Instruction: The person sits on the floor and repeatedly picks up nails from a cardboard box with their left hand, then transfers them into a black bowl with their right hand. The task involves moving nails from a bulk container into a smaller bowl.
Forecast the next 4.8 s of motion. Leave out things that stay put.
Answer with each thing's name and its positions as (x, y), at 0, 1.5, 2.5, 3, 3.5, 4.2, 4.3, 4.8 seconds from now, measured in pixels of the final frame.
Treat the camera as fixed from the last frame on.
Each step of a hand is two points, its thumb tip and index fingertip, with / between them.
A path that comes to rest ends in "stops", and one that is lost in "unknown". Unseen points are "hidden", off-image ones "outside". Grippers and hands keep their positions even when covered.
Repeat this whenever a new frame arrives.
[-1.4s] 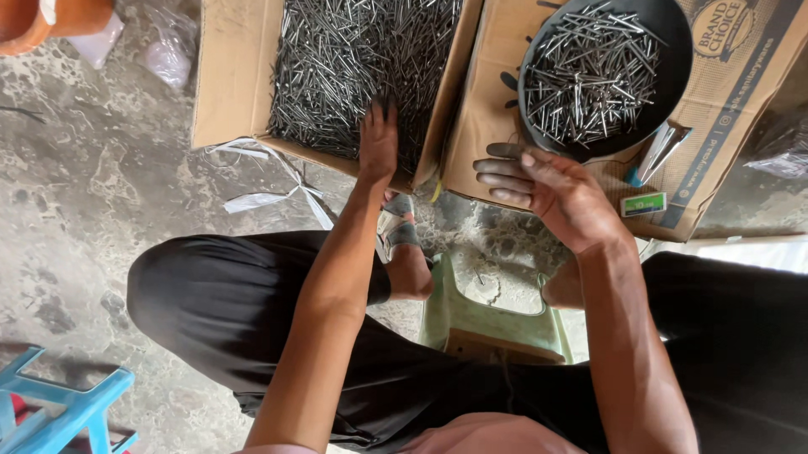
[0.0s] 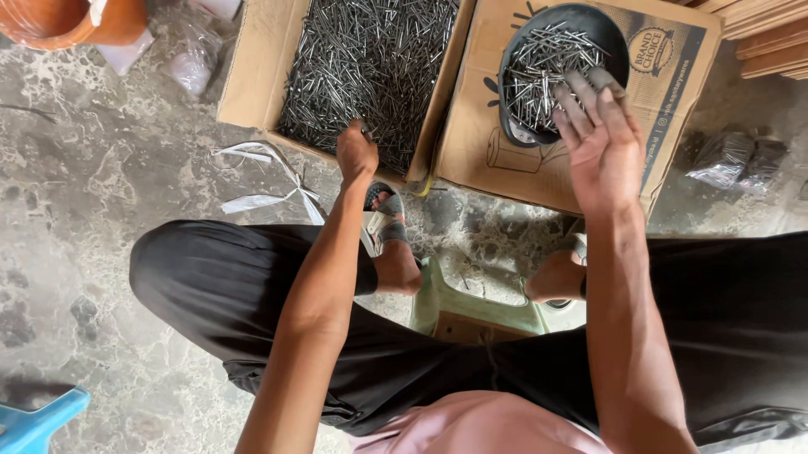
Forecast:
small bunch of steel nails: hidden hidden (375, 135) (397, 118) (538, 107) hidden hidden hidden
left hand: (364, 136)/(371, 135) (384, 122)/(383, 108) (383, 153)/(386, 140) (408, 128)/(410, 116) (527, 125)/(541, 103) (387, 151)/(387, 123) (390, 149)/(396, 116) (391, 147)/(393, 135)
right hand: (603, 94)/(591, 73) (479, 146)/(473, 132) (465, 155)/(460, 143) (456, 157)/(456, 139) (558, 86)/(501, 88) (514, 108)/(487, 112) (502, 120)/(476, 123) (485, 136)/(464, 134)

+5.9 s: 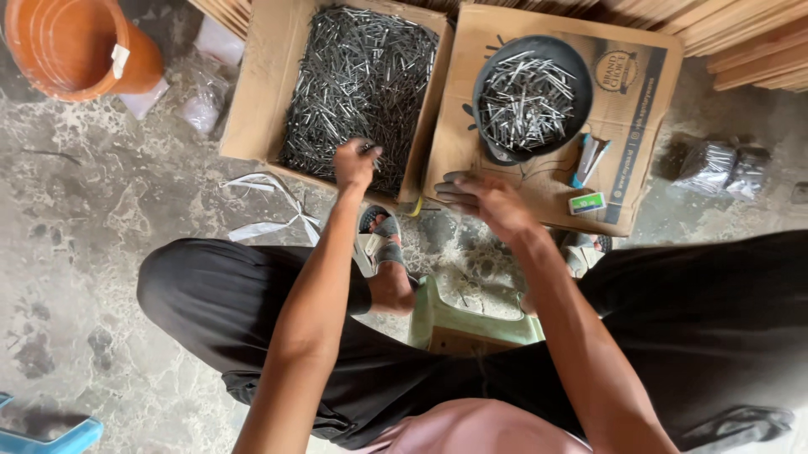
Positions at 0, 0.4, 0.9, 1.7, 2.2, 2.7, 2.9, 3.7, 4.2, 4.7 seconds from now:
small bunch of steel nails: (367, 149) (466, 161) (532, 121) hidden hidden hidden hidden hidden hidden hidden
small bunch of steel nails: hidden hidden hidden hidden hidden (362, 151) (368, 139) (525, 138) hidden hidden
left hand: (384, 152)/(378, 145) (474, 172)/(475, 152) (429, 119)/(428, 98) (382, 178)/(389, 160) (383, 187)/(386, 183) (370, 150)/(368, 144) (380, 135)/(373, 127) (537, 121)/(548, 92) (521, 102)/(529, 66) (366, 150)/(365, 146)
right hand: (457, 180)/(449, 175) (485, 152)/(455, 160) (544, 115)/(525, 107) (476, 152)/(460, 146) (469, 150)/(453, 143) (464, 159)/(450, 154) (461, 163)/(449, 158) (534, 123)/(518, 113) (587, 93)/(527, 96) (500, 122)/(477, 125)

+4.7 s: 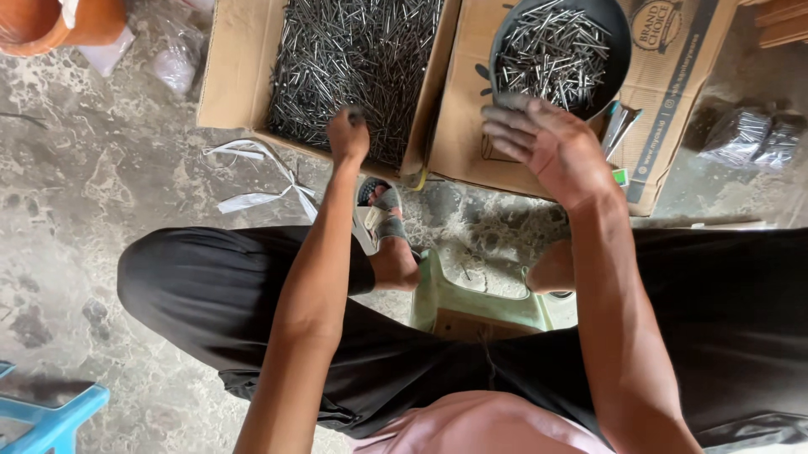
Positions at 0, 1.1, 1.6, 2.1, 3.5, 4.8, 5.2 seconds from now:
small bunch of steel nails: hidden hidden (371, 123) (396, 87) hidden hidden hidden
small bunch of steel nails: hidden hidden hidden hidden hidden (363, 110) (505, 79)
left hand: (366, 115)/(365, 109) (383, 147)/(385, 140) (371, 124)/(373, 122) (402, 82)/(399, 75) (382, 134)/(377, 106) (373, 109)/(373, 104) (503, 87)/(513, 71)
right hand: (535, 95)/(502, 95) (494, 119)/(474, 114) (490, 127)/(470, 121) (493, 127)/(476, 115) (488, 123)/(477, 114) (481, 129)/(475, 119) (529, 88)/(496, 86)

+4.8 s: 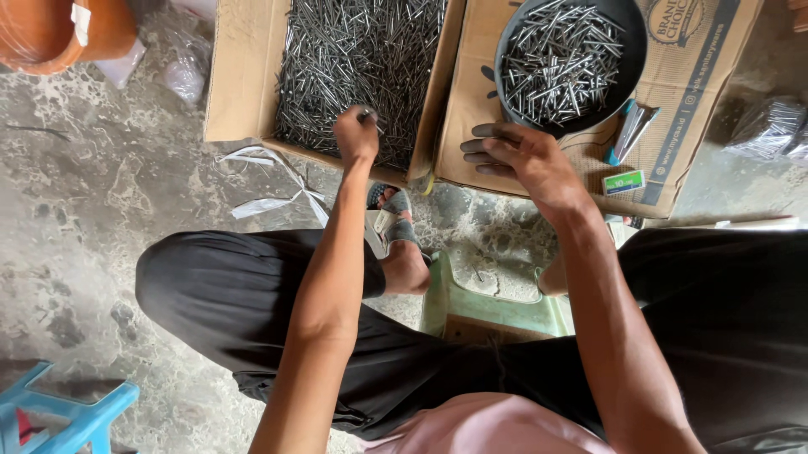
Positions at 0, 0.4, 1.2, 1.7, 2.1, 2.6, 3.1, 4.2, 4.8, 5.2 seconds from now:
small bunch of steel nails: (367, 117) (506, 92) hidden hidden hidden hidden hidden hidden hidden hidden
small bunch of steel nails: hidden hidden hidden hidden hidden hidden (382, 121) (505, 92) (569, 90) hidden
left hand: (377, 116)/(377, 111) (503, 101)/(513, 84) (376, 118)/(382, 102) (404, 132)/(397, 103) (400, 144)/(402, 110) (407, 136)/(413, 123) (393, 133)/(392, 126) (496, 104)/(503, 94) (530, 104)/(542, 65) (369, 130)/(375, 113)
right hand: (482, 143)/(477, 131) (529, 103)/(495, 100) (568, 87)/(549, 75) (502, 117)/(485, 108) (494, 121)/(477, 112) (490, 126)/(475, 118) (490, 127)/(475, 119) (531, 112)/(490, 111) (587, 82)/(576, 81) (576, 72)/(552, 71)

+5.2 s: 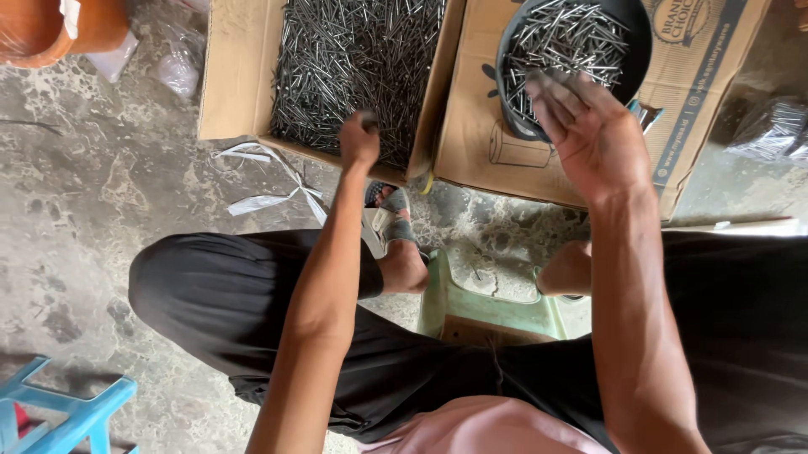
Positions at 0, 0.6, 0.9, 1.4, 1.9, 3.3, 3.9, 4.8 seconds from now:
small bunch of steel nails: hidden hidden hidden (385, 126) (372, 111) hidden hidden hidden
left hand: (369, 129)/(375, 112) (397, 134)/(406, 107) (401, 137)/(408, 128) (390, 125)/(387, 117) (373, 105)/(373, 105) (407, 134)/(404, 139) (364, 66)/(370, 46) (359, 66)/(367, 59)
right hand: (581, 78)/(557, 77) (513, 121)/(491, 116) (512, 121)/(491, 115) (516, 127)/(494, 119) (609, 98)/(562, 90) (636, 71)/(569, 65) (539, 105)/(503, 100) (481, 140)/(467, 128)

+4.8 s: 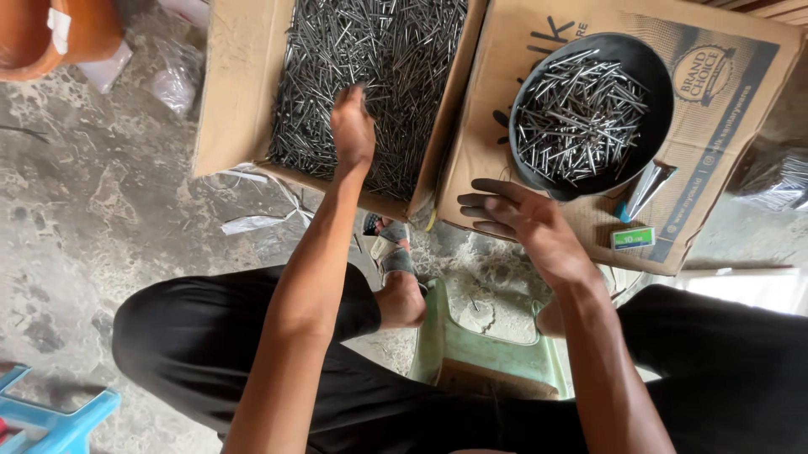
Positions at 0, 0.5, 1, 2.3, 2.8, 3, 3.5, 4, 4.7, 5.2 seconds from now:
small bunch of steel nails: (355, 92) (355, 122) (474, 204) hidden hidden hidden hidden hidden hidden hidden
small bunch of steel nails: hidden hidden hidden hidden hidden hidden hidden (386, 169) (372, 171) (473, 217)
left hand: (361, 99)/(369, 92) (362, 125)/(361, 115) (483, 220)/(488, 197) (384, 173)/(390, 169) (388, 185)/(387, 174) (396, 179)/(390, 164) (398, 180)/(399, 171) (400, 191)/(403, 173) (385, 175)/(382, 168) (475, 220)/(477, 198)
right hand: (486, 205)/(471, 186) (466, 230)/(459, 206) (479, 228)/(471, 205) (642, 227)/(612, 212) (568, 222)/(545, 204) (531, 228)/(510, 213) (515, 220)/(498, 208) (518, 233)/(501, 220) (495, 245)/(485, 226) (485, 236)/(484, 218)

